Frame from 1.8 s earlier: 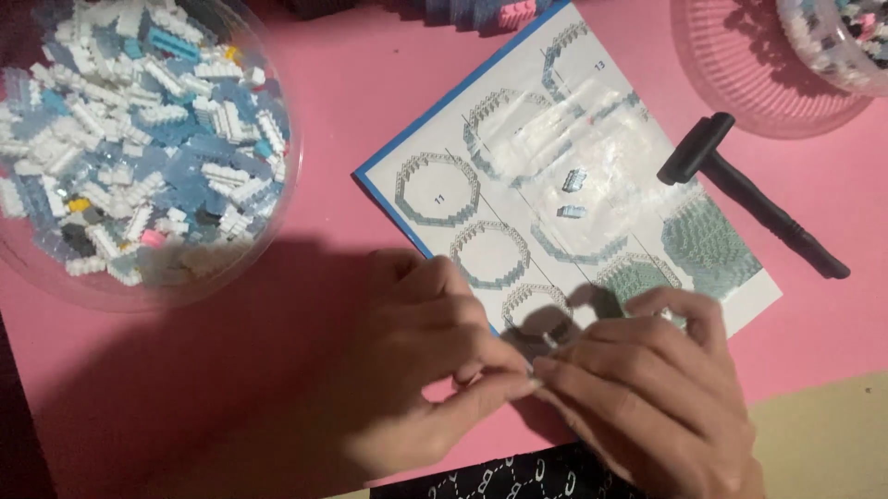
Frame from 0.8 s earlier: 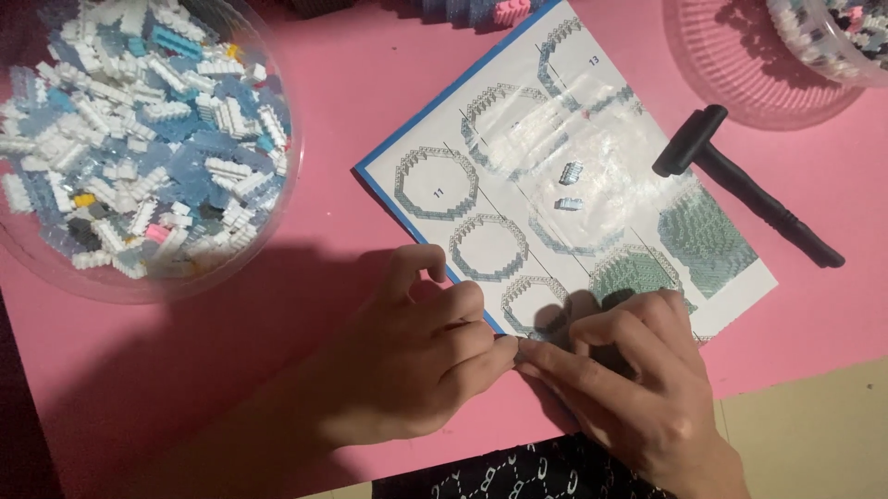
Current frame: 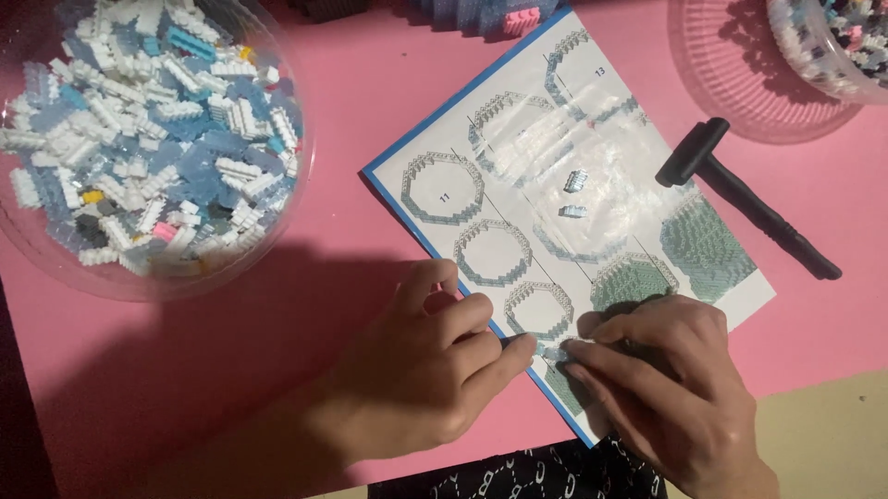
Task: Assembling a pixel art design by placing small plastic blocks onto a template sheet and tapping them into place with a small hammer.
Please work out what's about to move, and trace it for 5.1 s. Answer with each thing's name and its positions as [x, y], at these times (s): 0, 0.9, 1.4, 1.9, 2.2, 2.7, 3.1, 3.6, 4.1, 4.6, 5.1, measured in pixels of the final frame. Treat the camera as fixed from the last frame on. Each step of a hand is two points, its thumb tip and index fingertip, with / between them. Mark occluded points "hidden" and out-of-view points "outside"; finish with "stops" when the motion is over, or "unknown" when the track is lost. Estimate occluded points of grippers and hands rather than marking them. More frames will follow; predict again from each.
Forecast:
small black hammer: [742, 198] [742, 198] [742, 198] [742, 198] [742, 198] [742, 198] [742, 198] [755, 221] [825, 281] [632, 427] [674, 452]
left hand: [503, 340]/[528, 336] [509, 338]/[531, 337] [511, 336]/[526, 336] [515, 345]/[530, 340] [513, 339]/[530, 340] [513, 344]/[528, 339] [510, 348]/[533, 342] [499, 349]/[521, 350] [489, 351]/[516, 355] [516, 355]/[522, 363] [522, 353]/[506, 366]
right hand: [570, 371]/[575, 347] [573, 330]/[555, 347] [570, 329]/[553, 347] [564, 350]/[556, 342] [567, 334]/[556, 343] [583, 322]/[555, 342] [567, 350]/[565, 346] [810, 278]/[814, 272] [854, 362]/[844, 362] [689, 460]/[672, 467] [695, 473]/[691, 479]

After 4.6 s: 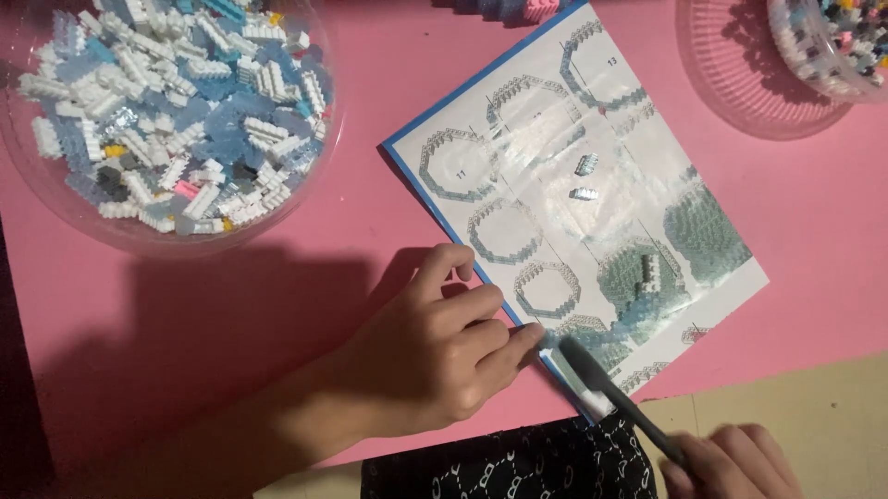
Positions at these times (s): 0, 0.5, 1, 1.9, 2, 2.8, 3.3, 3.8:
small black hammer: [631, 412] [670, 438] [807, 269] [772, 165] stops
small translucent blue block: [583, 194] [583, 194] [583, 194] hidden hidden [529, 327] stops
left hand: [531, 326]/[538, 332] [539, 322]/[522, 336] [505, 310]/[521, 328] [550, 391]/[561, 335] [547, 370]/[573, 359] [528, 320]/[522, 290] [473, 297]/[516, 298] [478, 304]/[515, 302]
right hand: [686, 444]/[669, 451] [690, 460]/[685, 466] [830, 337]/[793, 354] [576, 381]/[576, 367] [569, 394]/[565, 412] [541, 346]/[555, 316] [531, 347]/[540, 322] [524, 336]/[532, 315]

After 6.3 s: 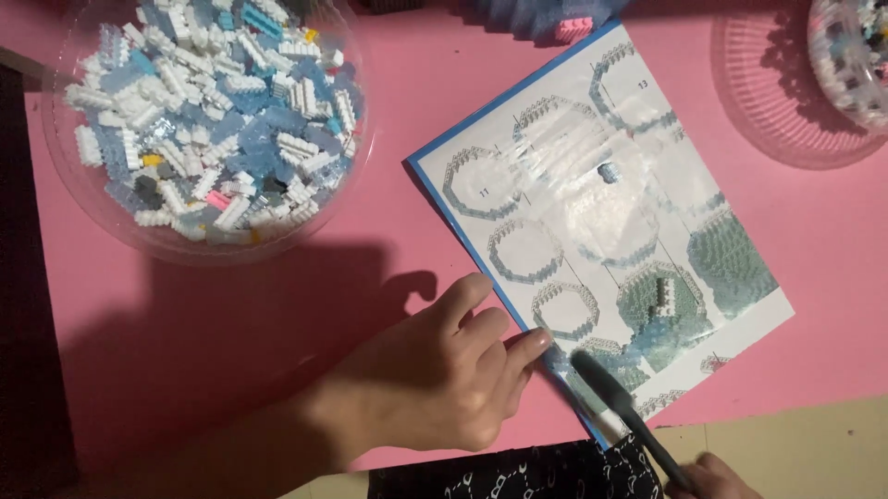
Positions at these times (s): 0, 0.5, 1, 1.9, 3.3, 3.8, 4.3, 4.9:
small black hammer: hidden [616, 447] [626, 443] hidden hidden hidden [723, 419] [818, 211]
left hand: [530, 347]/[548, 332] [526, 353]/[504, 357] [551, 373]/[558, 335] outside/[606, 367] [560, 423]/[578, 383] [577, 497]/[598, 352] [560, 430]/[573, 362] [569, 386]/[527, 383]

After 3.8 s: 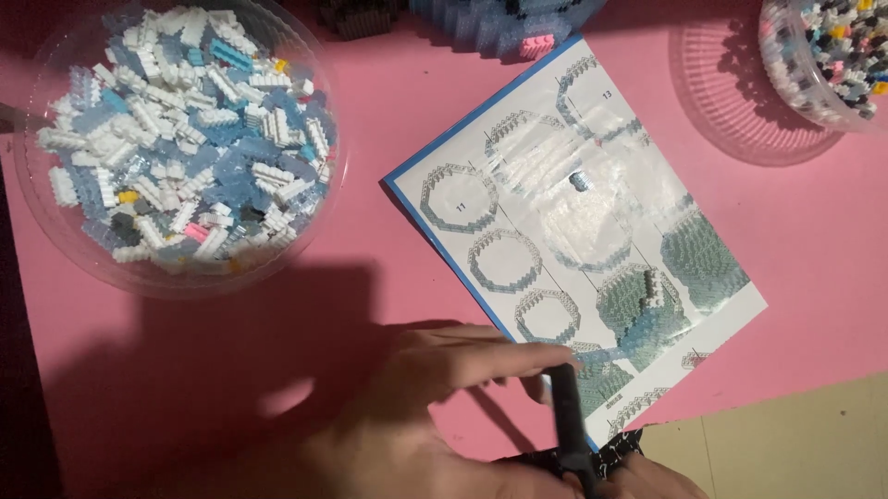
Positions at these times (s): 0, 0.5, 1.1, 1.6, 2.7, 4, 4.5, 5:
small black hammer: hidden [708, 407] [770, 201] stops
curved blue and white block assembly: [620, 348] [620, 348] [620, 348] [620, 348] [620, 348] [530, 375] [525, 385] [525, 386]
small translucent blue block: [579, 182] [579, 182] [579, 182] [597, 206] hidden hidden hidden [559, 310]
left hand: [557, 492]/[574, 349] [539, 428]/[549, 360] [547, 384]/[508, 384] [559, 412]/[551, 377] [530, 361]/[532, 367] [561, 381]/[541, 313] [565, 396]/[546, 319] [566, 400]/[544, 319]

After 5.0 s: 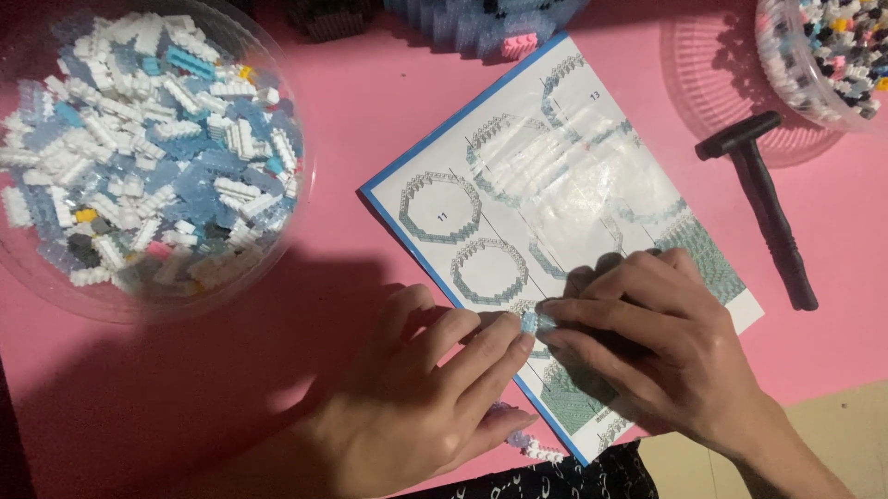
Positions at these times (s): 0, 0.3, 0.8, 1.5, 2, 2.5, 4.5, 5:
left hand: [548, 415]/[525, 331] [515, 386]/[526, 335] [517, 378]/[522, 342] [519, 378]/[517, 321] [520, 380]/[516, 322] [523, 381]/[517, 322] [524, 390]/[467, 345] [518, 393]/[469, 352]

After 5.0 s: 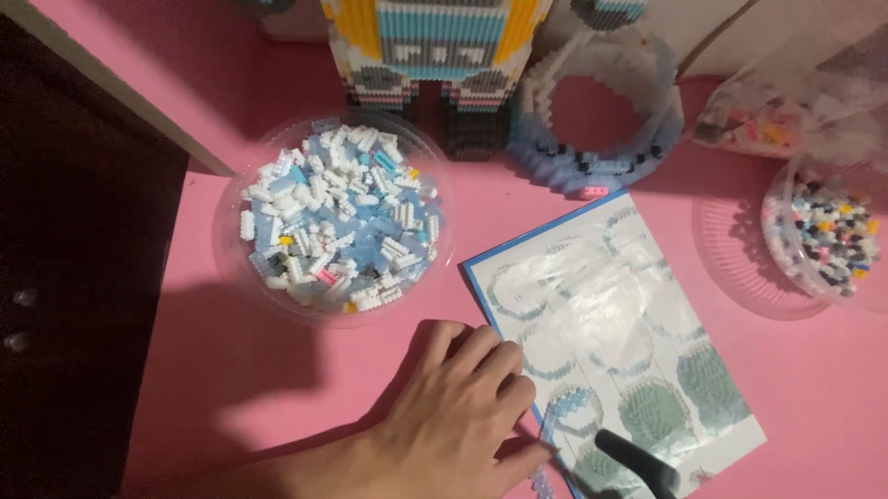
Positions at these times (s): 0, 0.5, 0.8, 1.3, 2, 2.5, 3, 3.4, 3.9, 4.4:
small black hammer: hidden [699, 382] [683, 356] stops
tiny clear block: hidden hidden hidden hidden hidden hidden [589, 381] [580, 392] [574, 393] [568, 388]
left hand: [547, 453]/[508, 410] [540, 437]/[595, 391] [529, 436]/[567, 395] [530, 438]/[571, 395] [537, 438]/[557, 371] [542, 441]/[554, 374] [542, 445]/[553, 379] [544, 440]/[555, 377] stops

